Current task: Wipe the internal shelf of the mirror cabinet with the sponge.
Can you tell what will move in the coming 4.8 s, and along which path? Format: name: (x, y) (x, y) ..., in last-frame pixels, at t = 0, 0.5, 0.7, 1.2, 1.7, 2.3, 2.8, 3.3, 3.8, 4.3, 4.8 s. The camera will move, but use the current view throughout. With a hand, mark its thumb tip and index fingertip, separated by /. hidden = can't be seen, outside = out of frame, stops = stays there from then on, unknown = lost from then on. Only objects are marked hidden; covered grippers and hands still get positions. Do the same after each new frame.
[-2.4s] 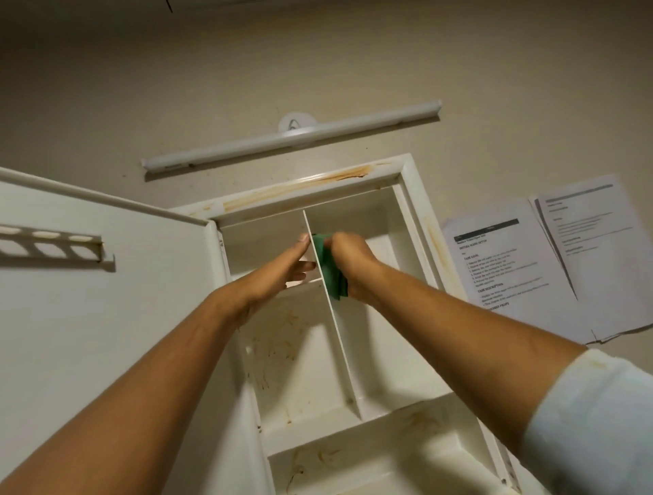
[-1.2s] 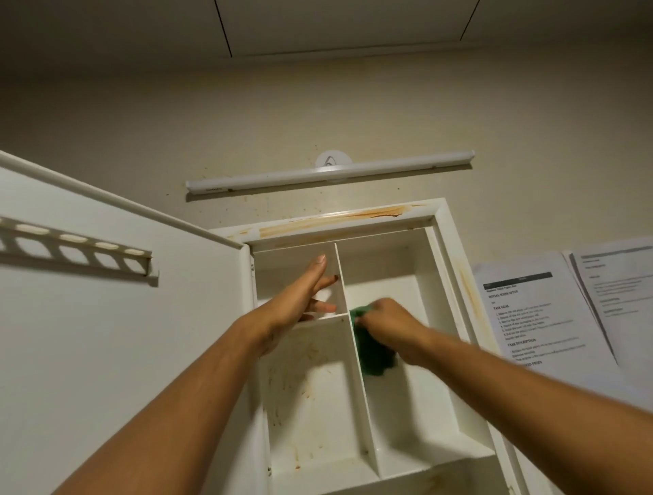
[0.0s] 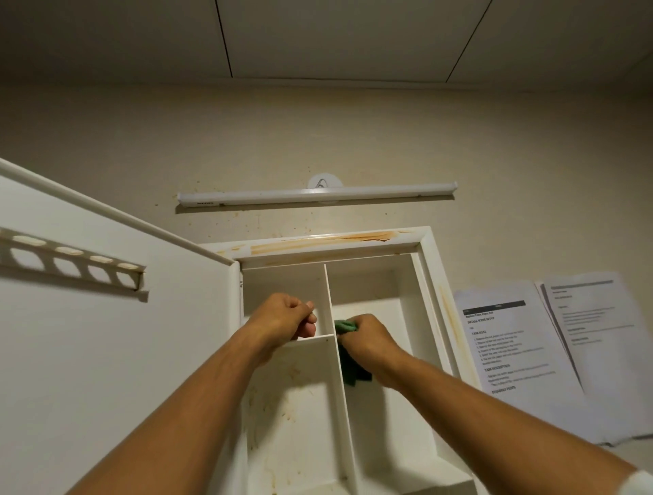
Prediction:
green sponge cloth: (351, 353) (354, 344) (340, 288) (333, 271) (370, 266) (366, 269) (409, 274) (402, 270) (410, 291) (423, 367) (440, 463)
left hand: (311, 303)/(314, 325) (307, 301)/(321, 302) (303, 286)/(318, 289) (303, 279)/(312, 288) (304, 275)/(313, 288) (313, 277)/(319, 290) (332, 282)/(319, 278) (330, 281)/(314, 278) (330, 280)/(314, 277) (329, 283)/(317, 282) (329, 284)/(319, 287)
right hand: (337, 341)/(335, 342) (341, 314)/(341, 315) (351, 271)/(343, 270) (415, 216)/(374, 243) (461, 214)/(400, 230) (374, 259)/(380, 259) (400, 314)/(397, 311) (404, 312)/(400, 311) (405, 329)/(403, 322) (419, 360)/(416, 349) (433, 447)/(431, 429)

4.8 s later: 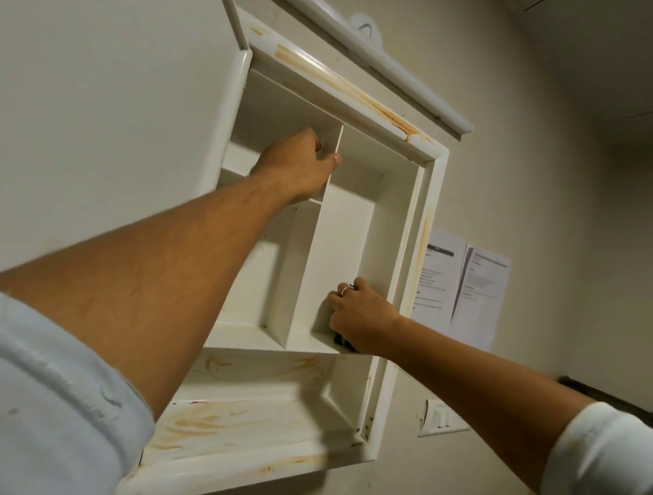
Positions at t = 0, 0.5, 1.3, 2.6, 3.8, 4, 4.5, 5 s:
green sponge cloth: (344, 341) (363, 331) (321, 332) (311, 345) (368, 336) (380, 325) (381, 287) (399, 205)
left hand: (338, 152)/(318, 150) (338, 153)/(315, 153) (339, 153)/(323, 156) (325, 228)/(311, 170) (355, 240)/(343, 212) (387, 300)/(368, 278) (374, 263)/(365, 247) (348, 162)/(334, 133)
right hand: (345, 329)/(346, 317) (360, 312)/(350, 310) (324, 334)/(325, 333) (295, 357)/(285, 339) (394, 307)/(373, 308) (405, 295)/(391, 295) (408, 273)/(396, 263) (382, 219)/(410, 200)

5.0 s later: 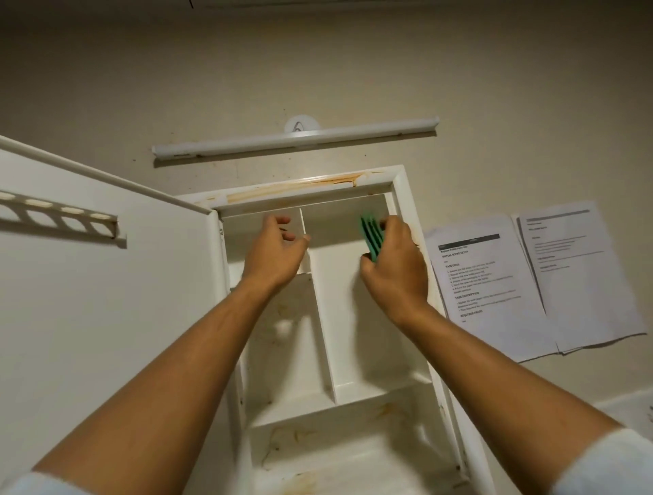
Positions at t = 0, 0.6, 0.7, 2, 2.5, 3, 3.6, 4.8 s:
green sponge cloth: (372, 237) (329, 248) (342, 235) (341, 240) (361, 250) (339, 228) (318, 232) (334, 333)
right hand: (366, 255)/(379, 228) (336, 267)/(326, 247) (346, 252)/(338, 227) (345, 260)/(344, 232) (374, 269)/(364, 250) (353, 248)/(342, 227) (323, 241)/(320, 230) (343, 340)/(333, 331)

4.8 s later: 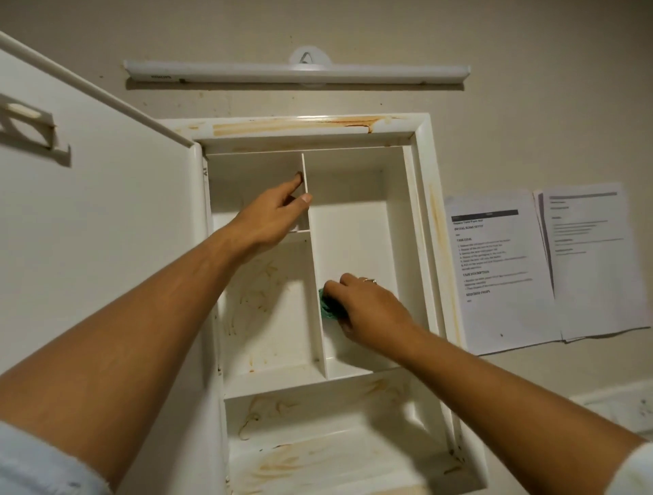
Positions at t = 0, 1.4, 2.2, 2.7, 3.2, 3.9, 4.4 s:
green sponge cloth: (330, 304) (343, 290) (341, 351) (358, 352) (359, 359) (287, 302) (272, 298)
left hand: (308, 194)/(304, 171) (309, 193)/(304, 172) (308, 194)/(304, 173) (312, 195)/(308, 177) (311, 200)/(303, 177) (280, 294)/(283, 261) (230, 212)/(253, 206)
right hand: (339, 312)/(329, 301) (345, 313)/(342, 296) (358, 345)/(359, 347) (371, 345)/(373, 348) (374, 353)/(359, 350) (303, 266)/(307, 261) (271, 289)/(288, 284)

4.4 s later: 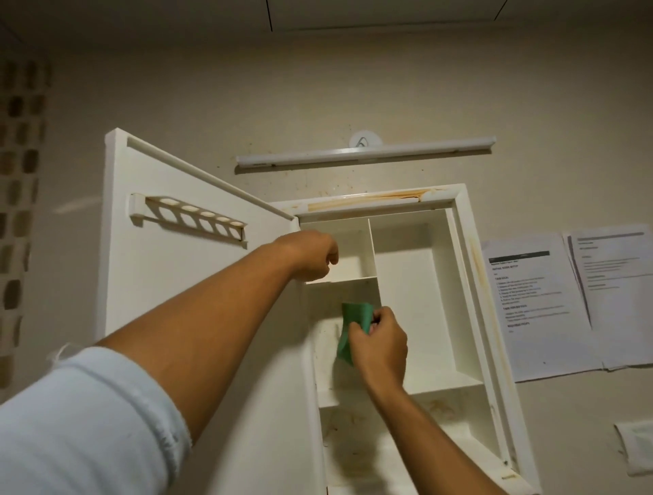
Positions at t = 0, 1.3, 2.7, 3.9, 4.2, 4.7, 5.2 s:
green sponge cloth: (354, 329) (319, 342) (321, 333) (347, 381) (323, 383) stops
left hand: (323, 266)/(336, 259) (314, 274)/(333, 281) (313, 277)/(334, 280) stops
right hand: (353, 322)/(366, 318) (324, 363)/(314, 345) (324, 366)/(311, 353) (352, 379)/(356, 377) (330, 391)/(330, 390) (338, 389)/(340, 388) (327, 387)/(333, 387)

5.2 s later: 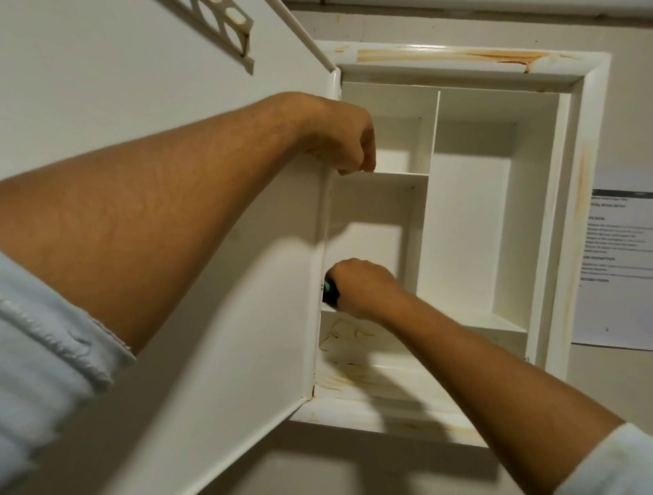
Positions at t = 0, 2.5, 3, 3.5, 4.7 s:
green sponge cloth: (331, 291) hidden hidden (398, 210) (385, 191)

